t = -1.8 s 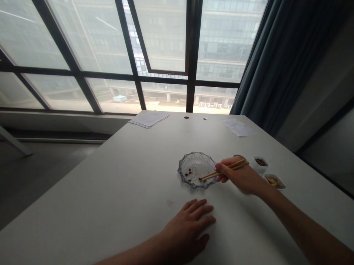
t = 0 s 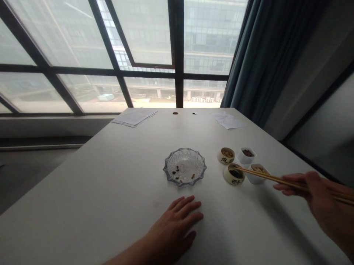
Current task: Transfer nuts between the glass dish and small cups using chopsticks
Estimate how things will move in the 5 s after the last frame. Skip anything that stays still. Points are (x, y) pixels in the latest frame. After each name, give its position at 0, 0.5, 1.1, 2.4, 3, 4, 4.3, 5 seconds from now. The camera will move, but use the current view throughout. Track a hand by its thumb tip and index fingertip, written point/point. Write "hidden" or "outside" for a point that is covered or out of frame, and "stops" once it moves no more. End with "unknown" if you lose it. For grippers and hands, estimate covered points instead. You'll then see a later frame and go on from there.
wooden chopsticks: (293, 185) (307, 200) (223, 167) (303, 149) (297, 154) (200, 161) (201, 163) (274, 150)
reddish-brown nut: (193, 176) (193, 176) (193, 176) (250, 147) (249, 152) hidden hidden hidden
small dark nut: (177, 178) (177, 178) (177, 178) (177, 178) (177, 178) (177, 178) (177, 178) (215, 148)
left hand: (189, 233)/(206, 219) (188, 230)/(205, 218) (189, 236)/(205, 220) (189, 234)/(206, 220) (189, 235)/(206, 219) (195, 241)/(206, 221) (193, 241)/(205, 221) (189, 237)/(205, 221)
right hand: (300, 172)/(285, 176) (298, 185)/(288, 187) (211, 165)/(216, 177) (294, 136)/(286, 146) (285, 143)/(284, 149) (189, 152)/(191, 162) (191, 157)/(193, 168) (261, 134)/(253, 145)

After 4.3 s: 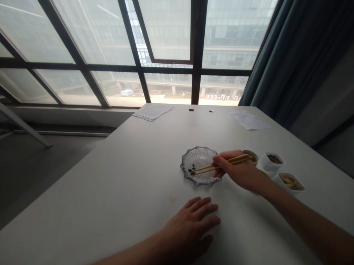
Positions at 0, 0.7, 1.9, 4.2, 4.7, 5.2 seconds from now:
wooden chopsticks: (223, 164) (321, 159) (292, 174) hidden (222, 173) (222, 175)
small dark nut: (194, 172) (238, 149) hidden hidden hidden hidden
left hand: (209, 242)/(222, 224) (204, 238)/(222, 224) (204, 231)/(221, 222) (205, 231)/(222, 222) (208, 239)/(222, 224) (212, 241)/(222, 224)
right hand: (212, 157)/(212, 167) (305, 138)/(289, 151) (289, 160)/(274, 168) unknown

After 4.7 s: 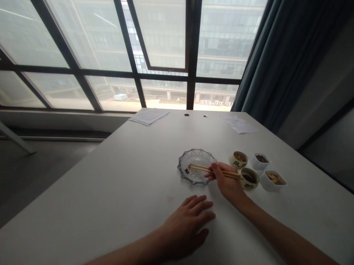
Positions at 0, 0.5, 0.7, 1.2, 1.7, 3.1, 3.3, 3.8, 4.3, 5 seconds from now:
wooden chopsticks: (216, 172) (216, 174) (222, 174) (323, 208) outside (214, 174) (216, 173) (312, 198) (351, 227) (216, 174)
small dark nut: (189, 166) (190, 165) (193, 164) (247, 172) hidden hidden hidden hidden hidden hidden
small dark nut: (188, 172) (188, 172) (188, 172) (188, 172) (188, 172) (188, 172) (186, 169) (242, 169) hidden hidden
left hand: (204, 235)/(217, 219) (208, 235)/(217, 219) (207, 235)/(217, 219) (201, 228)/(217, 218) (200, 226)/(216, 217) (204, 234)/(217, 219) (204, 235)/(217, 219) (202, 230)/(218, 219) (201, 226)/(216, 217) (203, 233)/(217, 219)
right hand: (212, 164)/(209, 171) (212, 165)/(208, 174) (219, 165)/(214, 172) (315, 188)/(301, 192) (339, 202)/(322, 203) (212, 168)/(207, 175) (214, 165)/(209, 172) (314, 184)/(295, 187) (342, 206)/(320, 205) (214, 167)/(210, 174)

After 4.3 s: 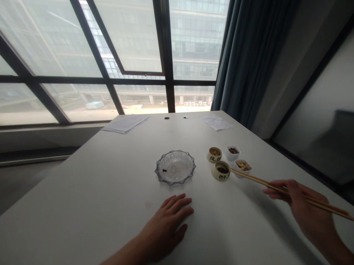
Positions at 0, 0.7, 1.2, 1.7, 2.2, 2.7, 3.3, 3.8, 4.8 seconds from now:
wooden chopsticks: (291, 194) (190, 172) (189, 170) (206, 167) (254, 172) (284, 187) (223, 166) (187, 170) (190, 173)
small dark nut: (165, 170) (165, 170) (165, 171) (173, 164) (204, 157) hidden hidden hidden hidden
left hand: (181, 226)/(195, 213) (183, 232)/(195, 215) (187, 233)/(195, 216) (184, 233)/(195, 216) (182, 228)/(196, 215) (182, 227)/(196, 214) (183, 231)/(196, 215) (184, 232)/(195, 215) (184, 234)/(195, 216)
right hand: (284, 180)/(273, 182) (188, 166)/(186, 174) (186, 162)/(184, 171) (203, 156)/(199, 165) (254, 158)/(242, 164) (278, 173)/(270, 178) (220, 154)/(214, 161) (183, 163)/(182, 171) (185, 166)/(184, 173)

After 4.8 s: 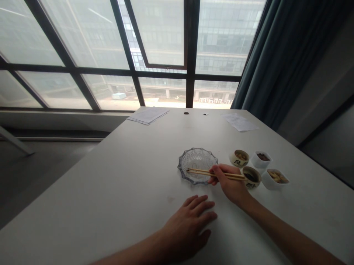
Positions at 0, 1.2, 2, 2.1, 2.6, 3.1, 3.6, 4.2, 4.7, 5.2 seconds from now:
wooden chopsticks: (216, 174) (285, 184) (229, 168) (234, 166) (237, 166) (235, 171) (237, 171) (239, 176) stops
small dark nut: (188, 170) (205, 173) (205, 173) (205, 173) (205, 173) (202, 172) (202, 173) (202, 173) (202, 172) (201, 171)
right hand: (212, 166)/(209, 173) (283, 170)/(267, 174) (222, 162)/(222, 172) (224, 161)/(224, 170) (225, 160)/(225, 168) (226, 160)/(224, 169) (228, 162)/(227, 170) (227, 165)/(226, 175) (227, 168)/(225, 175) (229, 166)/(228, 172)

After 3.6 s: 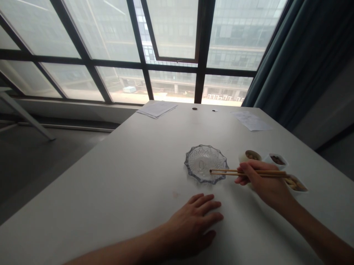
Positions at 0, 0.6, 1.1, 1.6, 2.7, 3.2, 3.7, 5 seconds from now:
wooden chopsticks: (249, 173) (251, 178) (249, 179) (251, 177) hidden outside (322, 246) outside
left hand: (217, 238)/(225, 221) (217, 238)/(226, 221) (216, 238)/(225, 221) (216, 238)/(225, 221) (212, 236)/(225, 220) (207, 229)/(225, 220) (209, 226)/(225, 214) (205, 211)/(206, 216)

